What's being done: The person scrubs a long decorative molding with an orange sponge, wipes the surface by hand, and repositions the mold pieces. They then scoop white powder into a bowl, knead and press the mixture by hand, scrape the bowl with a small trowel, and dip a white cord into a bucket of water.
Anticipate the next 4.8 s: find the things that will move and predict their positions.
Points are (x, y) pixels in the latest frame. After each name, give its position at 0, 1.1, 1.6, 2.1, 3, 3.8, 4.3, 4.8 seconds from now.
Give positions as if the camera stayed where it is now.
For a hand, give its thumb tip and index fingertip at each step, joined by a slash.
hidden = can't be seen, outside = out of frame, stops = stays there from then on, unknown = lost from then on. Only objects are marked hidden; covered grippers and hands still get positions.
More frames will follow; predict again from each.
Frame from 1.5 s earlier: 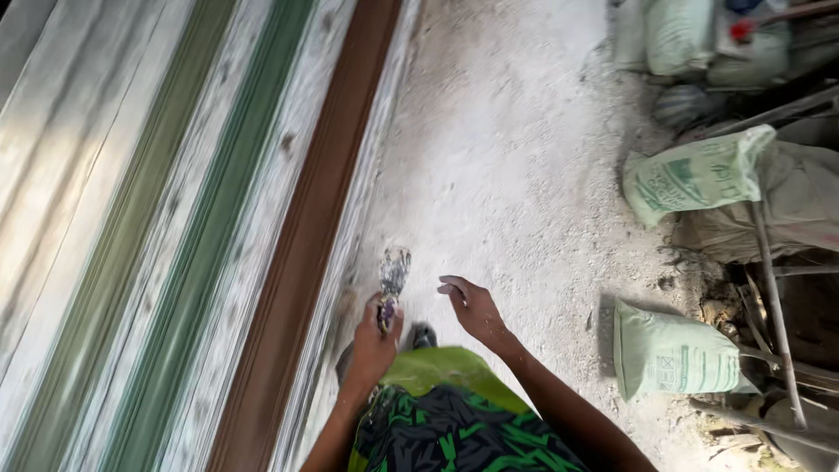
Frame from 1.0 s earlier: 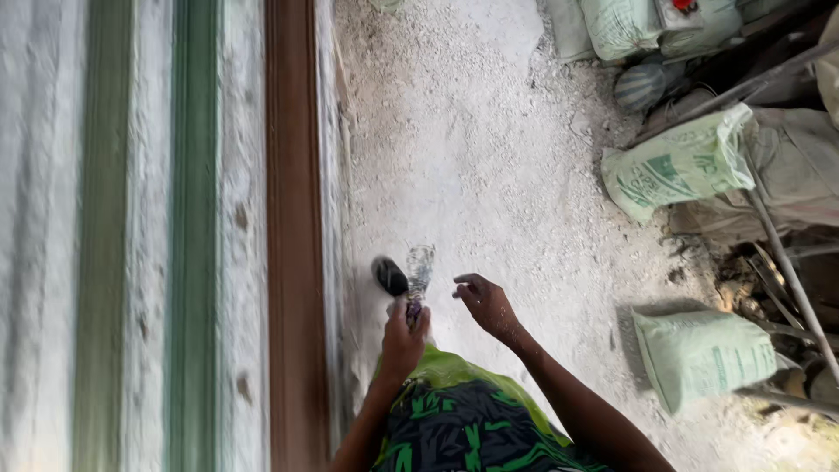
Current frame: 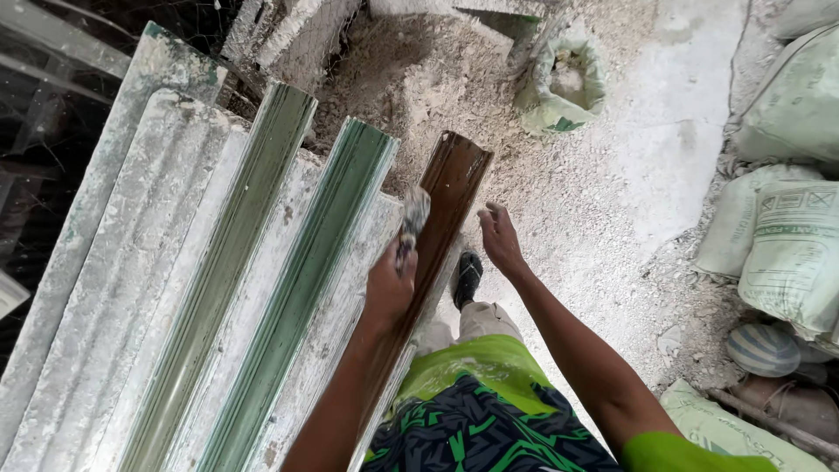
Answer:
plaster-crusted putty knife: (410, 228) (431, 150) (453, 209) (448, 209) (419, 288) (393, 317) (384, 431) outside
long brown cornice mold: (422, 269) (413, 287) (412, 265) (404, 263) (323, 440) stops
left hand: (412, 255)/(404, 239) (430, 166)/(422, 150) (447, 242)/(445, 215) (448, 228)/(441, 206) (407, 331)/(416, 297) (413, 330)/(389, 328) (408, 433)/(392, 439) outside
right hand: (481, 208)/(485, 200) (486, 178)/(467, 179) (488, 175)/(460, 181) (484, 172)/(454, 181) (492, 191)/(487, 191) (428, 269)/(402, 263) (374, 302)/(344, 310) (303, 410)/(282, 433)

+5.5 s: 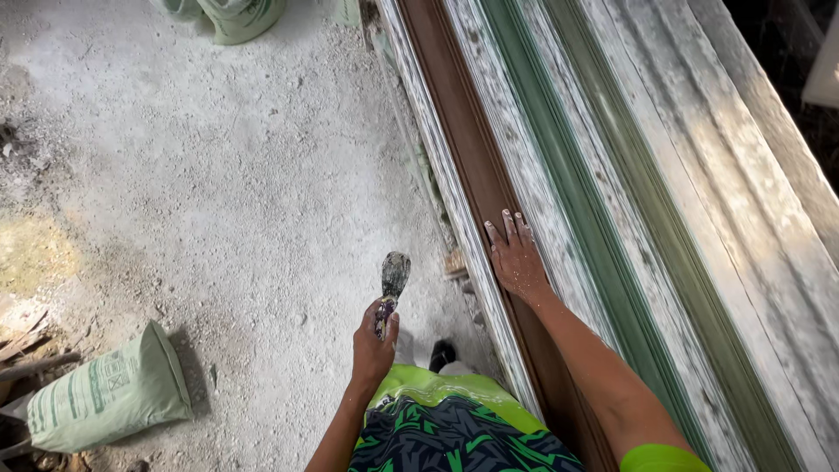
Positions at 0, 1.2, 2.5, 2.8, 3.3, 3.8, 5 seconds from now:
plaster-crusted putty knife: (389, 291) (349, 48) outside outside outside outside outside
left hand: (395, 314)/(384, 300) (346, 59)/(342, 56) outside outside outside outside outside
right hand: (495, 247)/(490, 220) outside outside outside outside outside outside

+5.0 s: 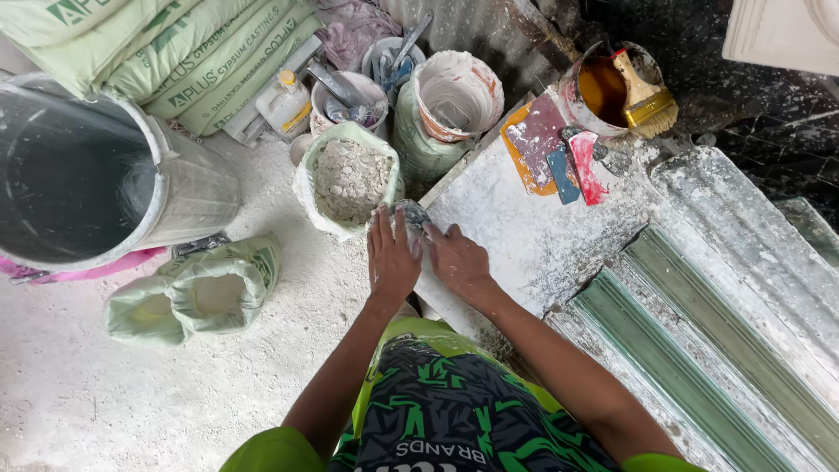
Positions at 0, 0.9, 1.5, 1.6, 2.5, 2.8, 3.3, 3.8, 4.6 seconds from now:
plaster-crusted putty knife: (417, 223) (446, 246) (457, 262) (430, 242) (415, 226) (436, 244) hidden hidden (459, 194)
left hand: (419, 242)/(397, 210) (443, 266)/(442, 240) (456, 257)/(462, 263) (432, 247)/(439, 247) (428, 238)/(412, 219) (449, 265)/(431, 242) (394, 248)/(389, 232) (396, 221)/(388, 206) (446, 216)/(456, 207)
right hand: (431, 248)/(430, 226) (464, 286)/(458, 257) (465, 262)/(452, 286) (454, 267)/(445, 282) (430, 238)/(431, 263) (454, 266)/(452, 288) (437, 276)/(431, 246) (465, 248)/(460, 233) (486, 268)/(479, 257)

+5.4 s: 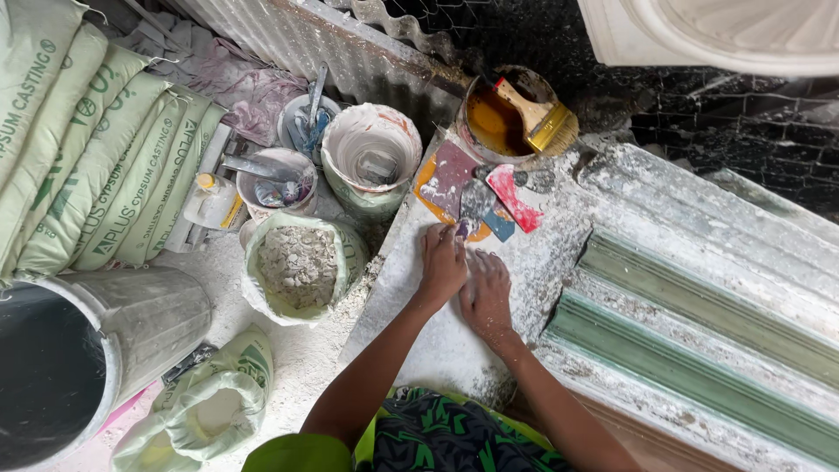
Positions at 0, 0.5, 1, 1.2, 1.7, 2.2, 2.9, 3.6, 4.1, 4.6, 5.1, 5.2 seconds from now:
plaster-coated orange mixing bowl: (371, 151) (372, 159) (372, 154) (357, 149) (363, 235) (414, 276) (423, 268) (423, 271) (425, 264) (421, 267) (424, 273) (426, 273)
small square plastic scoop container: (376, 168) (375, 172) (375, 168) (359, 157) (359, 260) (408, 302) (402, 315) (532, 184) (526, 201) (534, 230) stops
left hand: (459, 241)/(454, 224) (366, 185)/(359, 195) (366, 181)/(369, 181) (354, 193)/(348, 192) (366, 307)/(344, 283) (409, 330)/(401, 320) (419, 323)/(390, 324) (354, 298)/(315, 296) (351, 266)/(307, 262) (341, 248)/(330, 243) (387, 264)/(367, 248) (378, 270)/(359, 246)
right hand: (466, 287)/(470, 259) (454, 297)/(446, 274) (459, 297)/(453, 275) (458, 281)/(452, 260) (465, 220)/(466, 197) (432, 299)/(426, 280) (424, 310)/(422, 269) (524, 183)/(556, 171) (503, 200)/(542, 183) (481, 239)/(475, 217) (470, 245)/(474, 214) (468, 242)/(475, 211)

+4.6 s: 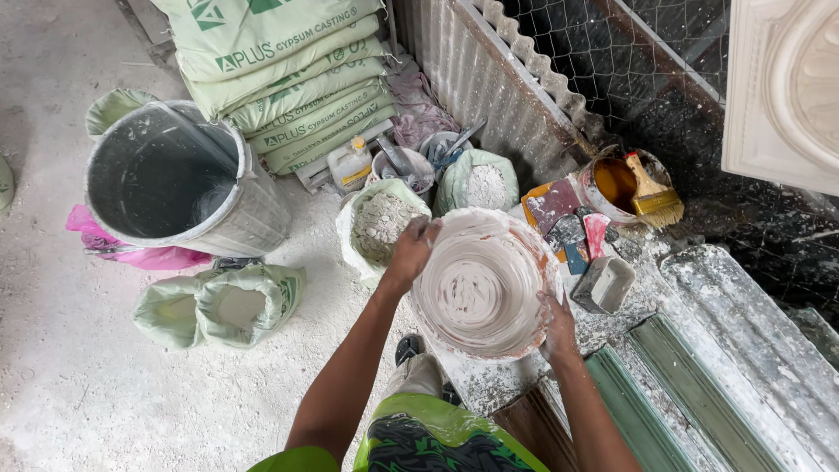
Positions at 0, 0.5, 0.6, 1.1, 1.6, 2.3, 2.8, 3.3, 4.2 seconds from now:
left hand: (437, 223)/(427, 221) (460, 261)/(451, 241) (449, 262)/(447, 235) (459, 219)/(420, 181) (461, 248)/(453, 229) (429, 228)/(422, 222) (444, 200)/(416, 187) (472, 209)/(454, 202) (456, 230)/(426, 209)
right hand: (543, 295)/(545, 279) (531, 294)/(546, 277) (531, 291)/(548, 275) (539, 285)/(549, 271) (538, 282)/(551, 264) (539, 255)/(539, 231) (519, 230)/(522, 213) (538, 272)/(544, 257) (533, 252)/(534, 241)

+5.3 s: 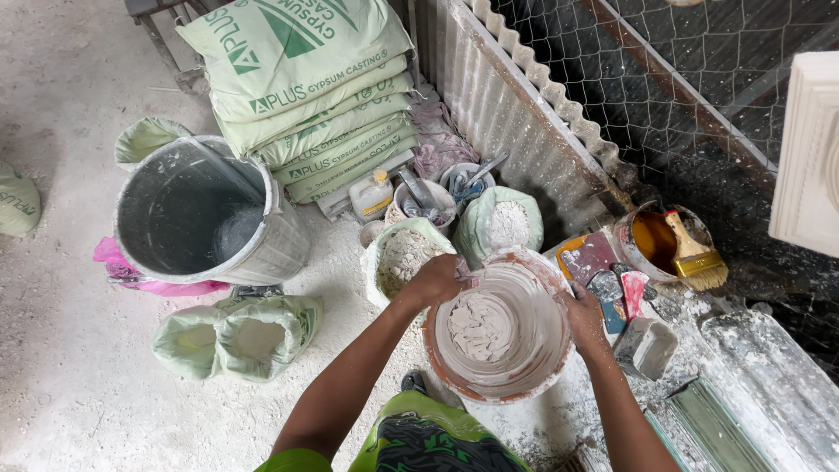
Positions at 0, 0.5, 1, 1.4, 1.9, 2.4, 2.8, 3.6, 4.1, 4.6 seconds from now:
plaster-crusted putty knife: (602, 288) (602, 288) (602, 288) (602, 288) (602, 288) (602, 288) (602, 288) (602, 288) (602, 288) (663, 334)
plaster-coated orange mixing bowl: (499, 325) (497, 326) (533, 308) (532, 316) (537, 330) (545, 339) (520, 315) (514, 336) stops
left hand: (477, 282)/(462, 273) (446, 268)/(445, 263) (440, 283)/(446, 280) (458, 281)/(488, 284) (455, 269)/(490, 263) (456, 289)/(483, 286) (451, 278)/(476, 271) (502, 316)/(494, 273) (468, 286)/(460, 265) (481, 294)/(470, 263)
right hand: (557, 293)/(554, 282) (574, 336)/(569, 326) (534, 335)/(544, 322) (572, 334)/(570, 321) (568, 322)/(561, 310) (590, 355)/(574, 341) (572, 314)/(553, 305) (579, 296)/(553, 298) (567, 316)/(575, 305) (632, 354)/(663, 352)

